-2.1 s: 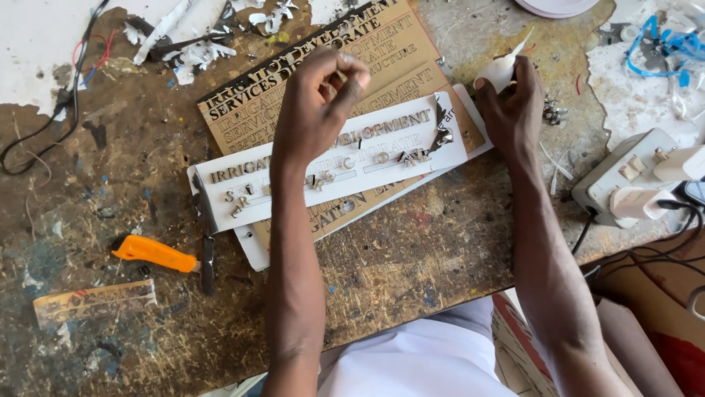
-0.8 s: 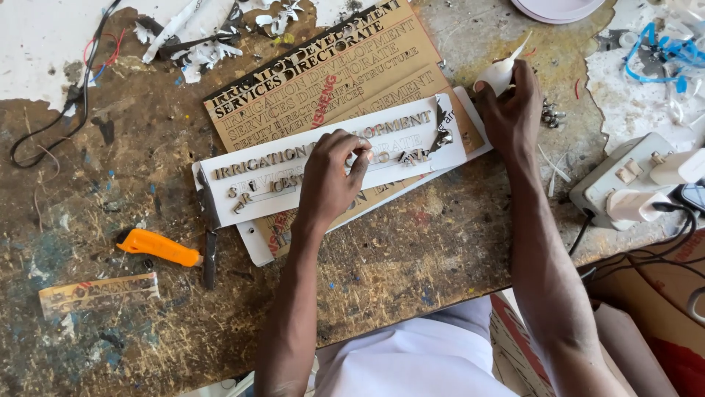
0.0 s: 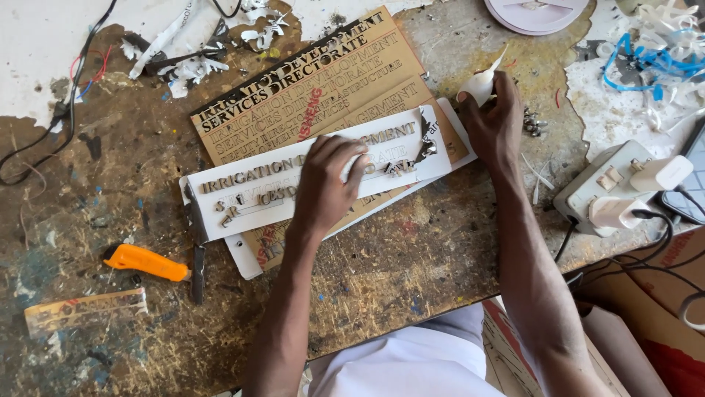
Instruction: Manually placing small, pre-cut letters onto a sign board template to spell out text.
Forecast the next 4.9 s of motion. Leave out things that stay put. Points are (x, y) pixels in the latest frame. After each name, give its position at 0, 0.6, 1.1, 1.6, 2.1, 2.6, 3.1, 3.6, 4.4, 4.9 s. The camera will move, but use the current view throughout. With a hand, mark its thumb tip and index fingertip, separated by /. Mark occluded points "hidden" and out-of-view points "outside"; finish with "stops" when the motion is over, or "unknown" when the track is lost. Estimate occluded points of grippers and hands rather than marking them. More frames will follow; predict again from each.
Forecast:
white glue bottle with thin nozzle: (477, 87) (479, 87) (479, 84) (480, 85) (478, 83) (479, 83) (467, 98) (443, 107) (468, 106) (449, 119)
white lettered sign board: (317, 173) (317, 173) (317, 173) (317, 173) (317, 173) (317, 173) (317, 173) (306, 171) (352, 164) (358, 163)
left hand: (366, 158)/(366, 148) (410, 135)/(408, 124) (409, 135)/(405, 125) (407, 139)/(405, 127) (394, 136)/(396, 127) (368, 144)/(373, 133) (285, 194)/(280, 179) (210, 208)/(198, 188) (243, 214)/(239, 196) (270, 212)/(261, 191)
right hand: (461, 94)/(481, 94) (463, 92)/(479, 79) (462, 91)/(478, 80) (463, 90)/(479, 80) (464, 88)/(479, 78) (463, 89)/(478, 80) (450, 102)/(464, 94) (424, 113)/(441, 100) (450, 106)/(468, 99) (430, 121)/(448, 105)

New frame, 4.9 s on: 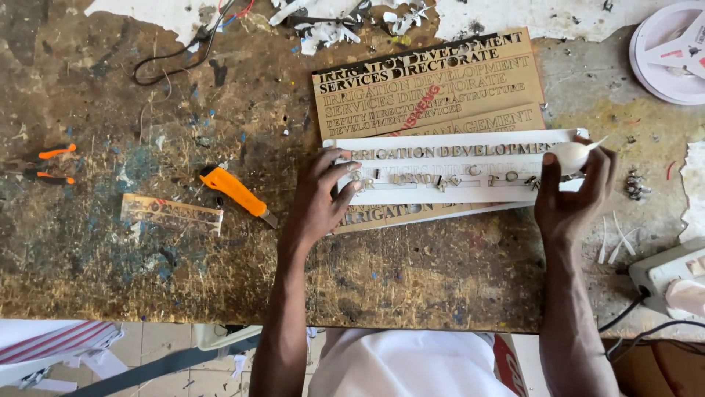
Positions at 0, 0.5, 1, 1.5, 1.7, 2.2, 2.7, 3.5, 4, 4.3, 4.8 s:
white glue bottle with thin nozzle: (569, 157) (542, 164) (537, 163) (544, 162) stops
left hand: (358, 185)/(356, 163) (383, 180)/(377, 179) (386, 188)/(380, 182) (394, 195)/(393, 181) (389, 194)/(386, 177) (405, 186)/(385, 179) (410, 193)/(396, 181) (418, 193)/(400, 176) (411, 194)/(397, 182) (406, 194)/(397, 178) (402, 201)/(410, 174)
right hand: (551, 152)/(572, 143) (522, 162)/(545, 155) (517, 159)/(542, 152) (526, 160)/(547, 154) (525, 159)/(550, 154) (523, 160)/(548, 160) (523, 160)/(549, 155) stops

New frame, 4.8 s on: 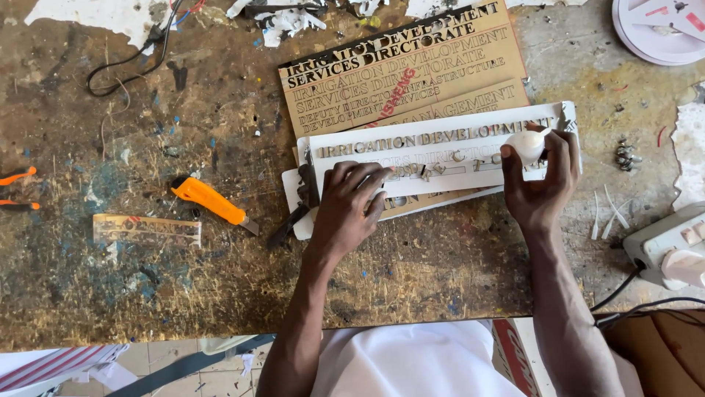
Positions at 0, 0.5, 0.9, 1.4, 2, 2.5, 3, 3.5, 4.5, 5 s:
left hand: (384, 195)/(389, 167) (383, 192)/(389, 167) (388, 189)/(391, 168) (390, 191)/(386, 179) (393, 191)/(389, 181) (388, 191)/(384, 181) (385, 188)/(383, 178) (395, 183)/(389, 165) (417, 181)/(403, 168) (428, 184)/(417, 163)

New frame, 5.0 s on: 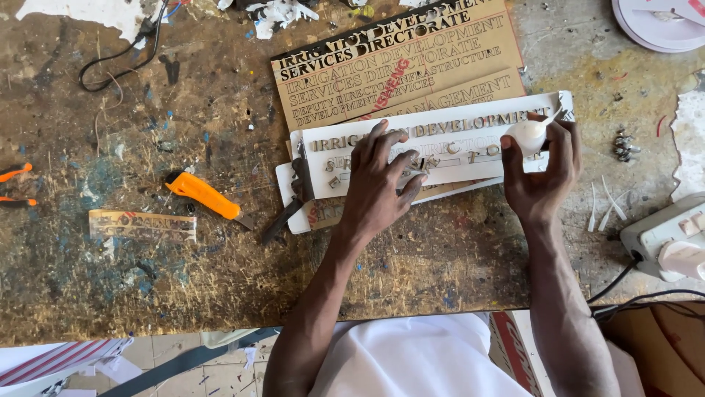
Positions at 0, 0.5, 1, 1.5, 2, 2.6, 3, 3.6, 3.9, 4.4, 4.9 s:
white glue bottle with thin nozzle: (529, 136) (529, 136) (529, 137) (528, 127) (422, 137) (422, 139) (416, 139) (402, 115) (405, 134) (402, 145) (389, 149)
small cut-out letter R: (346, 164) (346, 164) (346, 164) (346, 164) (345, 168) (352, 181) stops
left hand: (423, 177)/(412, 156) (431, 177)/(420, 151) (434, 185)/(424, 161) (320, 172)/(322, 160) (351, 172)/(346, 160) (345, 187)/(343, 173) (322, 176)/(325, 162) (326, 174)/(325, 165) (324, 174)/(323, 162) (320, 169)/(320, 158) (316, 169)/(318, 160)
right hand: (506, 135)/(531, 125) (507, 135)/(532, 123) (506, 137)/(531, 123) (508, 129)/(523, 114) (404, 144)/(419, 115) (408, 145)/(422, 120) (401, 145)/(415, 118) (389, 126)/(404, 102) (392, 135)/(407, 121) (390, 149)/(400, 135) (376, 156)/(388, 140)

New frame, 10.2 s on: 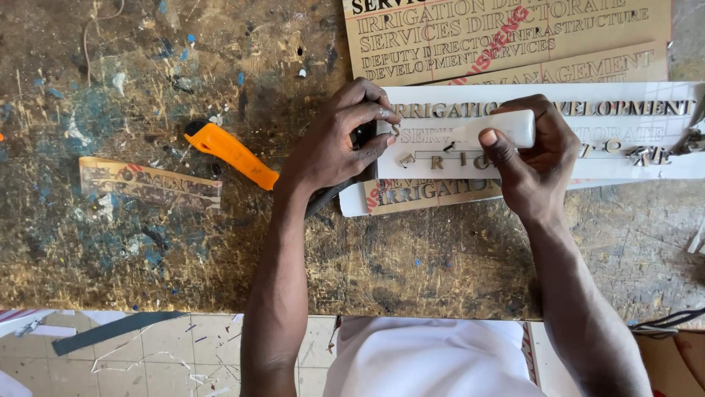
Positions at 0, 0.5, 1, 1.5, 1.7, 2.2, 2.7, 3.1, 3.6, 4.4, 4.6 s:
white glue bottle with thin nozzle: (501, 130) (500, 130) (497, 131) (499, 131) (494, 130) (491, 129) (492, 129) (494, 128) (500, 127) (500, 128) (530, 122)
right hand: (485, 132)/(500, 123) (485, 134)/(501, 119) (481, 135)/(497, 116) (484, 134)/(498, 117) (478, 136)/(494, 114) (477, 141)/(492, 116) (477, 136)/(493, 114) (479, 133)/(497, 118) (485, 137)/(495, 120) (486, 135)/(496, 118) (520, 127)/(525, 105)

